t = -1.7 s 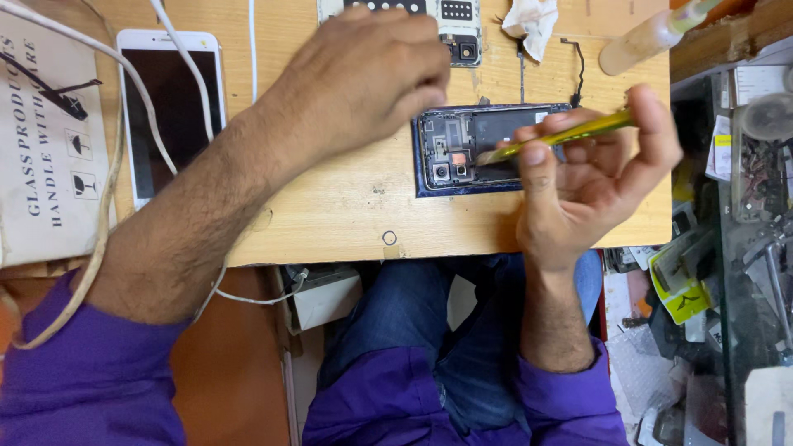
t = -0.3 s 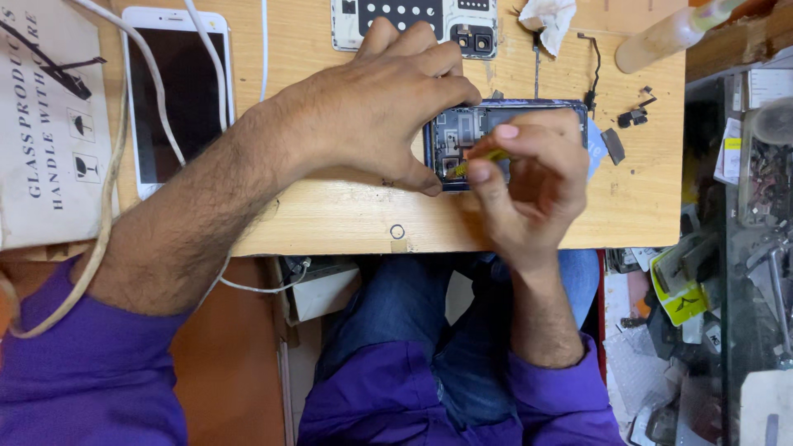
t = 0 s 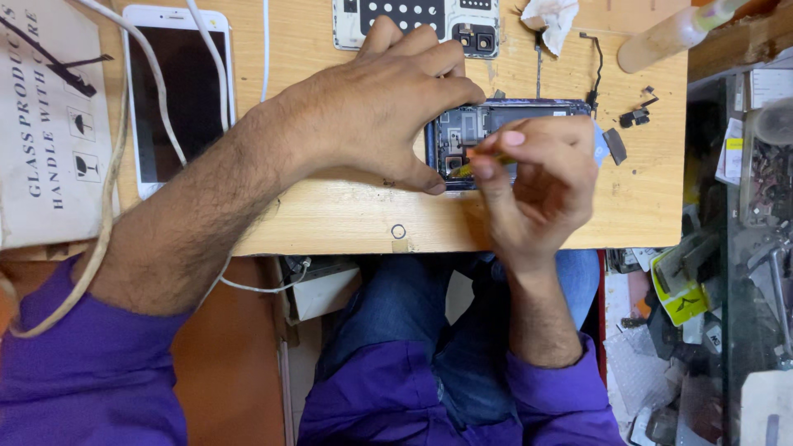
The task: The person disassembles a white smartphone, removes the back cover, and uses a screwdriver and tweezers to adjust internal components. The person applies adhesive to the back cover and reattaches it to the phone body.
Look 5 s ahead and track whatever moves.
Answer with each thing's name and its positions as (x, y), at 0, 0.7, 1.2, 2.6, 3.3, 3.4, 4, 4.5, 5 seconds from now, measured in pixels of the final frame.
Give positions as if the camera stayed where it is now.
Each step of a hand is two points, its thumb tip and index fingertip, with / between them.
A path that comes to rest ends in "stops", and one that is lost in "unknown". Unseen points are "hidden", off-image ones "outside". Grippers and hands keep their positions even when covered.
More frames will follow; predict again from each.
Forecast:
yellow-green screwdriver: (477, 166) (496, 150) (497, 148) (491, 129) (491, 116) (496, 122) (485, 123) (529, 116) (553, 94)
left hand: (428, 202)/(471, 102) (438, 191)/(483, 95) (443, 193)/(482, 94) (446, 195)/(461, 96) (450, 191)/(461, 89) (448, 194)/(457, 90) (444, 195)/(450, 93) (448, 196)/(459, 92) (447, 76)/(435, 60)
right hand: (493, 155)/(514, 131) (505, 148)/(526, 118) (493, 159)/(531, 114) (475, 133)/(525, 89) (510, 108)/(527, 70) (511, 108)/(529, 74) (503, 111)/(515, 72) (511, 117)/(591, 81) (530, 96)/(624, 59)

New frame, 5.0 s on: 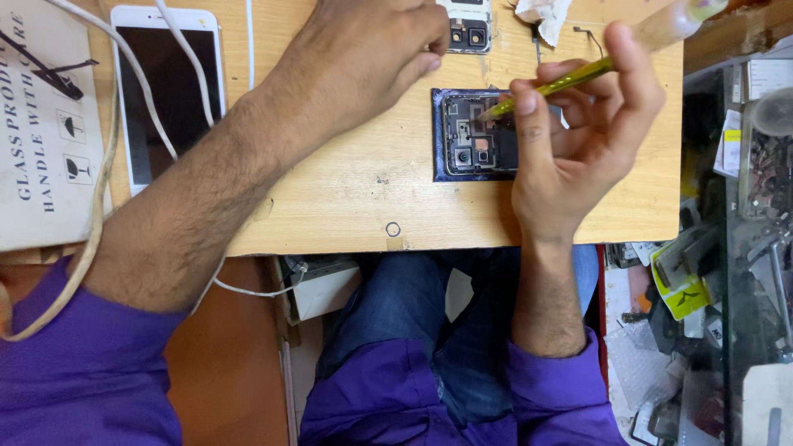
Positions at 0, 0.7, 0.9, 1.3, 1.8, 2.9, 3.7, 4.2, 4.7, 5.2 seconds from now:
yellow-green screwdriver: (551, 88) (493, 100) (493, 94) (488, 97) (496, 100) (565, 66) (520, 54) (485, 63) (493, 55) (486, 50)
left hand: (445, 71)/(432, 55) (448, 188)/(455, 93) (447, 188)/(460, 89) (450, 190)/(463, 87) (447, 192)/(462, 89) (466, 161)/(463, 98) (445, 134)/(436, 68) (435, 181)/(437, 81) (435, 175)/(442, 78) (432, 178)/(446, 75)
right hand: (528, 90)/(622, 52) (484, 105)/(514, 57) (486, 91)/(506, 52) (503, 87)/(507, 53) (516, 94)/(528, 53) (528, 83)/(625, 23) (491, 65)/(558, 7) (476, 61)/(496, 7) (489, 53)/outside (506, 38)/outside

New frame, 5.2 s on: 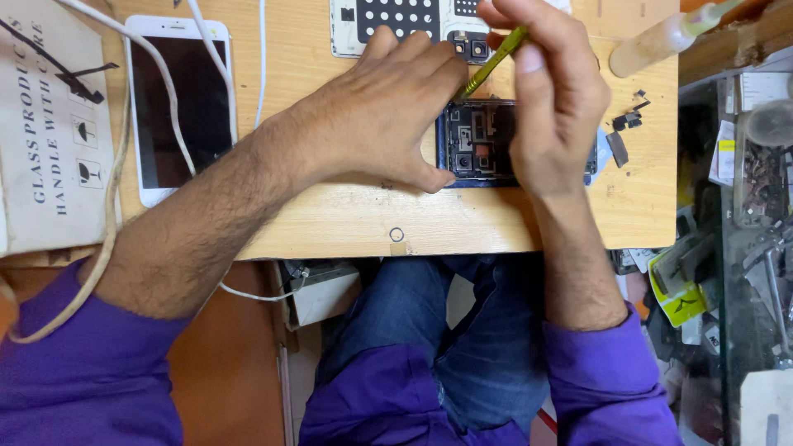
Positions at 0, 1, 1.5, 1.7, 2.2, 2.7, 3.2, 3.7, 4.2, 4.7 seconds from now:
yellow-green screwdriver: (493, 61) (496, 66) (580, 42) (567, 46) (525, 62) (523, 69) (516, 64) (519, 66) stops
left hand: (437, 184)/(452, 83) (438, 187)/(450, 85) (469, 96)/(451, 86) (439, 55)/(424, 47) (451, 200)/(452, 100) (451, 194)/(452, 99) (447, 190)/(450, 92) (449, 191)/(457, 90) stops
right hand: (513, 49)/(511, 10) (494, 67)/(514, 14) (566, 50)/outside (550, 49)/(615, 2) (513, 73)/(559, 9) (493, 78)/(522, 24) (527, 55)/(535, 15) (542, 47)/(539, 15) (541, 47)/(541, 16) (526, 58)/(543, 14)

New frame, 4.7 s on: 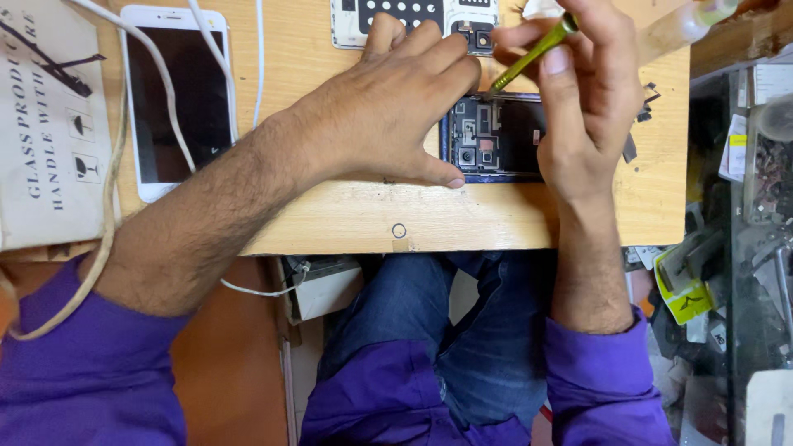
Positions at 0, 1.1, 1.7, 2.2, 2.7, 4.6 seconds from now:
yellow-green screwdriver: (532, 56) (606, 49) (662, 109) (581, 36) outside (594, 1)
opened smartphone body: (522, 138) (527, 135) (537, 133) (531, 138) (526, 141) (547, 90)
left hand: (459, 190)/(464, 79) (439, 1)/(427, 1) (469, 181)/(483, 82) (461, 178)/(475, 86) (457, 183)/(475, 91) (459, 147)/(492, 62)
right hand: (535, 51)/(554, 6) (629, 30)/outside (690, 79)/(666, 27) (588, 53)/(606, 31) (587, 52)/(587, 38) outside

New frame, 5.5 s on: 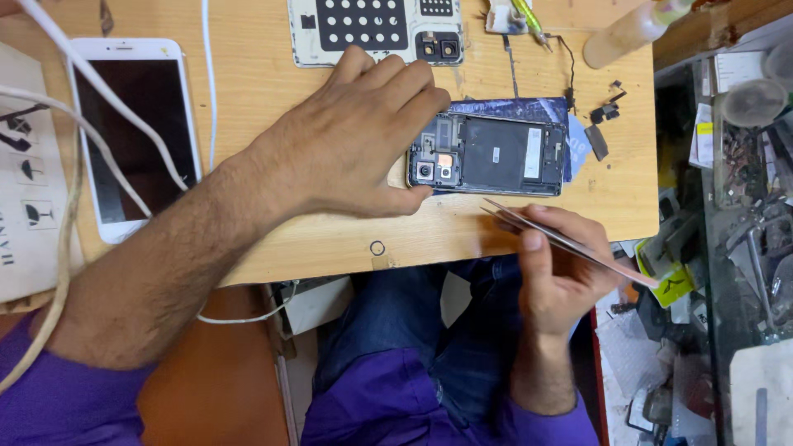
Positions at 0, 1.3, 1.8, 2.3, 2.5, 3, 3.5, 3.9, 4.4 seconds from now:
opened smartphone body: (486, 155) (486, 155) (485, 154) (486, 156) (487, 156) (486, 157) (488, 157) (489, 155) (498, 134)
metal tweezers: (570, 245) (516, 258) (494, 260) (515, 260) (536, 252) (607, 152) (570, 79) (591, 74) (629, 62)
left hand: (417, 195)/(435, 101) (417, 196)/(438, 95) (416, 195)/(440, 96) (413, 195)/(438, 99) (415, 194)/(439, 100) (413, 190)/(436, 96) (410, 195)/(439, 97) (413, 188)/(439, 91) (430, 168)/(457, 82)
right hand: (534, 231)/(545, 219) (480, 219)/(498, 212) (469, 215)/(476, 214) (487, 220)/(500, 218) (534, 232)/(540, 208) (579, 147)/(597, 133) (535, 97)/(543, 88) (551, 86)/(563, 74) (572, 71)/(600, 62)

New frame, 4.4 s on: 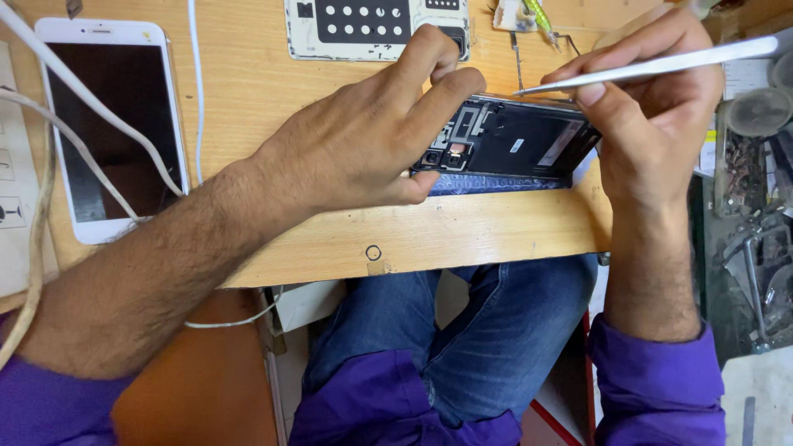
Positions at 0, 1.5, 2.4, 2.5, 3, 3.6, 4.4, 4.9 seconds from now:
metal tweezers: (647, 68) (613, 115) (624, 146) (625, 153) (617, 123) (602, 99) (588, 96) (589, 73)
left hand: (432, 170)/(466, 82) (428, 171)/(463, 89) (423, 166)/(462, 85) (423, 167)/(462, 88) (423, 166)/(467, 87) (439, 143)/(481, 105) (443, 144)/(461, 117) (436, 166)/(442, 73)
right hand: (586, 74)/(615, 66) (563, 120)/(597, 106) (578, 139)/(606, 124) (572, 140)/(602, 129) (568, 131)/(597, 116) (564, 118)/(579, 104) (548, 119)/(559, 108) (551, 96)/(566, 81)

